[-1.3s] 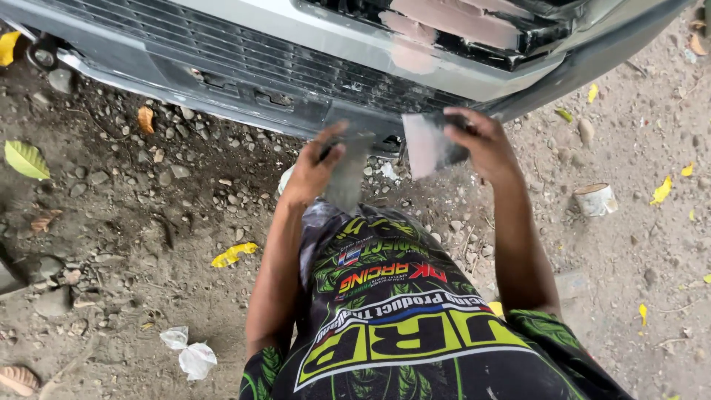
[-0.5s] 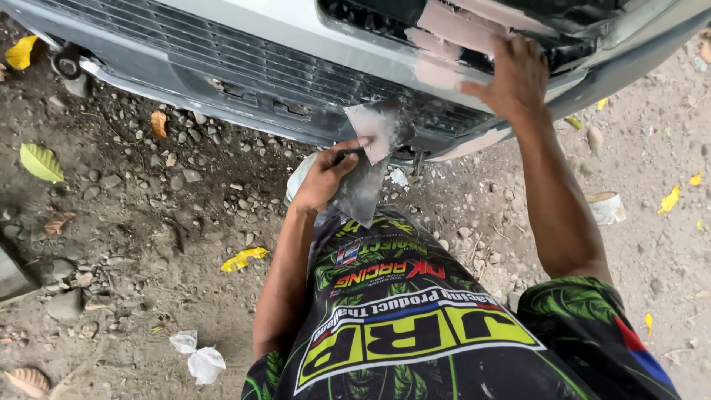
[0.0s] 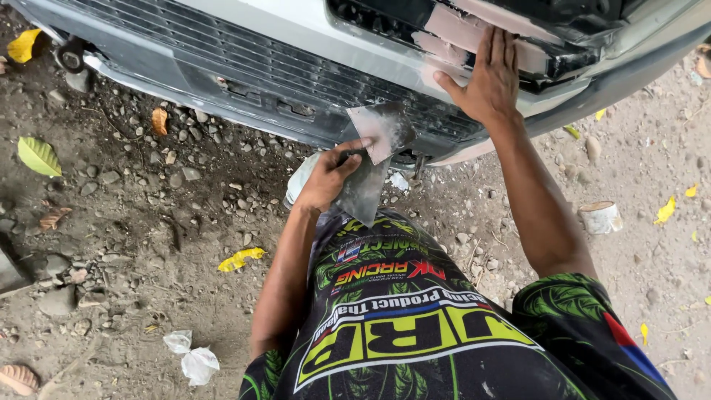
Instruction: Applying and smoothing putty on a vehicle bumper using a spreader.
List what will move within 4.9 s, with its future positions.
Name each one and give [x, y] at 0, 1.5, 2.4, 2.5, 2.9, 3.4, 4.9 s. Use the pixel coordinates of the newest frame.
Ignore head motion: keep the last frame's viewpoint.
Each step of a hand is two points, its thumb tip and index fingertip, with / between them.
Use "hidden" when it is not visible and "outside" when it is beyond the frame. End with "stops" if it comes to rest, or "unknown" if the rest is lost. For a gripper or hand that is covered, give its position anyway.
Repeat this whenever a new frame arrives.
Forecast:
metal spreader with pink putty: [380, 131] [482, 79] [497, 30] [496, 27] [505, 29] [489, 29] [482, 34]
gray metal spreader: [362, 191] [395, 175] [386, 176] [387, 175] [384, 174] [385, 175] [408, 171]
left hand: [361, 158]/[372, 141] [396, 152]/[411, 133] [382, 152]/[393, 134] [382, 150]/[392, 133] [378, 149]/[388, 132] [381, 149]/[391, 134] [408, 147]/[413, 135]
right hand: [437, 77]/[492, 25] [500, 86]/[498, 88] [523, 29]/[520, 36] [522, 25]/[520, 33] [532, 31]/[529, 37] [516, 31]/[513, 39] [506, 49]/[490, 32]

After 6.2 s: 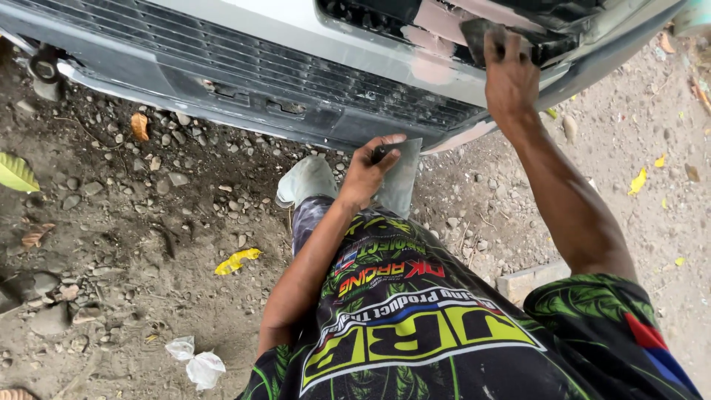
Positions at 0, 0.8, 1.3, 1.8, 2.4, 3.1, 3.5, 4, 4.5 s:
metal spreader with pink putty: [484, 40] [414, 129] [387, 123] [388, 129] [379, 133] [405, 157] [450, 163] [431, 170] [430, 182]
gray metal spreader: [399, 176] [404, 185] [385, 178] [385, 183] [377, 184] [394, 205] [409, 181] [437, 180] [434, 191]
left hand: [399, 152]/[403, 139] [403, 146]/[406, 139] [377, 138]/[381, 134] [378, 144]/[381, 139] [369, 148]/[372, 144] [389, 167]/[391, 166] [403, 173]/[401, 156] [447, 179]/[429, 145] [434, 175]/[420, 141]
right hand: [500, 69]/[492, 34] [439, 135]/[439, 110] [487, 85]/[494, 24] [466, 96]/[493, 28] [448, 107]/[458, 94] [430, 146]/[427, 130] [455, 177]/[457, 169] [427, 198]/[440, 166] [431, 199]/[424, 182]

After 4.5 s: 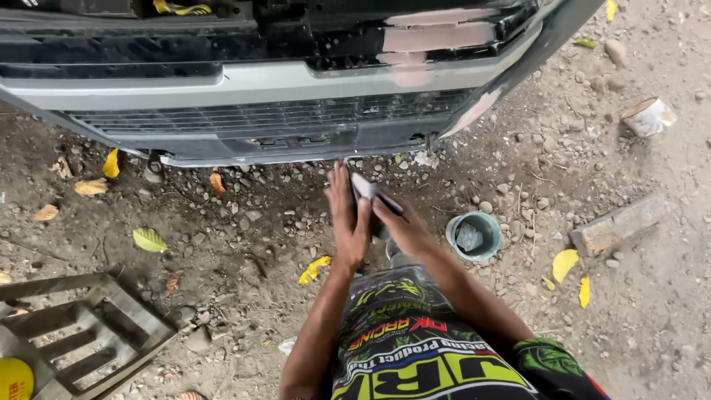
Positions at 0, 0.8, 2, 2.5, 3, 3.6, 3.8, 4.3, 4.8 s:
metal spreader with pink putty: [372, 194] [369, 206] [344, 205] [344, 212] [373, 174] [339, 231] [335, 181] [332, 197] [343, 170]
gray metal spreader: [361, 209] [357, 200] [316, 212] [314, 210] [324, 201] [319, 195] [334, 208] [322, 203] [344, 202]
left hand: [355, 194]/[334, 167] [328, 192]/[347, 156] [303, 224]/[283, 165] [347, 222]/[289, 172] [313, 207]/[298, 168] [252, 204]/[303, 145] [280, 212]/[299, 148] [264, 200]/[299, 148] [371, 224]/[315, 167]
right hand: [374, 212]/[370, 194] [362, 221]/[359, 193] [344, 226]/[333, 218] [342, 226]/[330, 215] [357, 200]/[358, 190] [339, 227]/[326, 212] [331, 194]/[325, 161] [341, 213]/[318, 197] [345, 199]/[346, 180]

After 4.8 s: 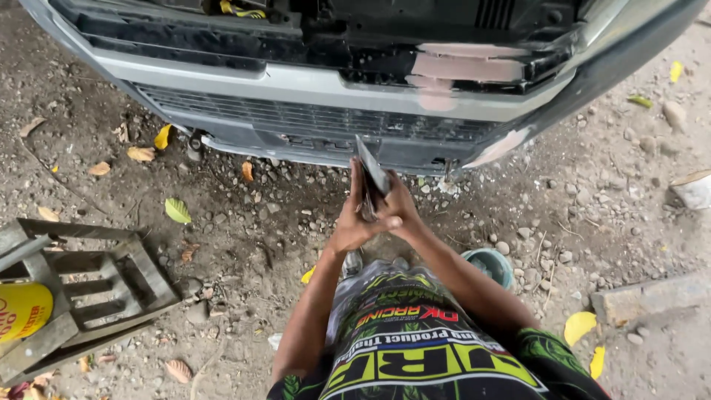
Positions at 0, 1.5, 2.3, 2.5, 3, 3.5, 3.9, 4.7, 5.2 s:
metal spreader with pink putty: [372, 169] [394, 216] [339, 200] [307, 181] [288, 341] [338, 263] [337, 366] [213, 366] [255, 382]
gray metal spreader: [366, 194] [377, 226] [326, 216] [296, 234] [256, 357] hidden hidden hidden hidden
left hand: [386, 219]/[346, 158] [348, 245]/[334, 231] [331, 249]/[321, 234] [305, 272]/[291, 258] [288, 367]/[280, 359] [400, 359]/[386, 365] outside [369, 365]/[363, 367] [382, 368]/[374, 373]
right hand: [368, 197]/[373, 180] [400, 211]/[407, 217] [336, 204]/[338, 198] [314, 187]/[315, 160] [286, 340]/[261, 328] [350, 257]/[342, 254] [341, 359]/[328, 365] [172, 395]/[145, 392] outside/[203, 385]

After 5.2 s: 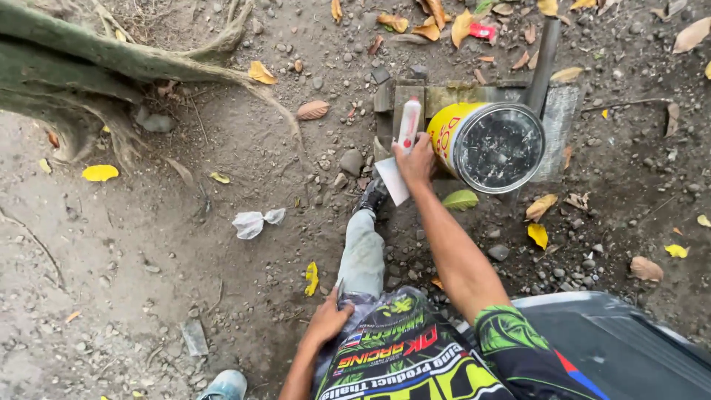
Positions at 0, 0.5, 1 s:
metal spreader with pink putty: [393, 179] [511, 224] [484, 217]
gray metal spreader: hidden [397, 279] [429, 231]
white hardener tube with red label: [409, 126] [392, 159] [392, 159]
left hand: [351, 305]/[333, 285] [392, 274]/[395, 237] [433, 226]/[417, 178]
right hand: [393, 147]/[418, 137] [528, 179]/[531, 177] [498, 171]/[513, 165]

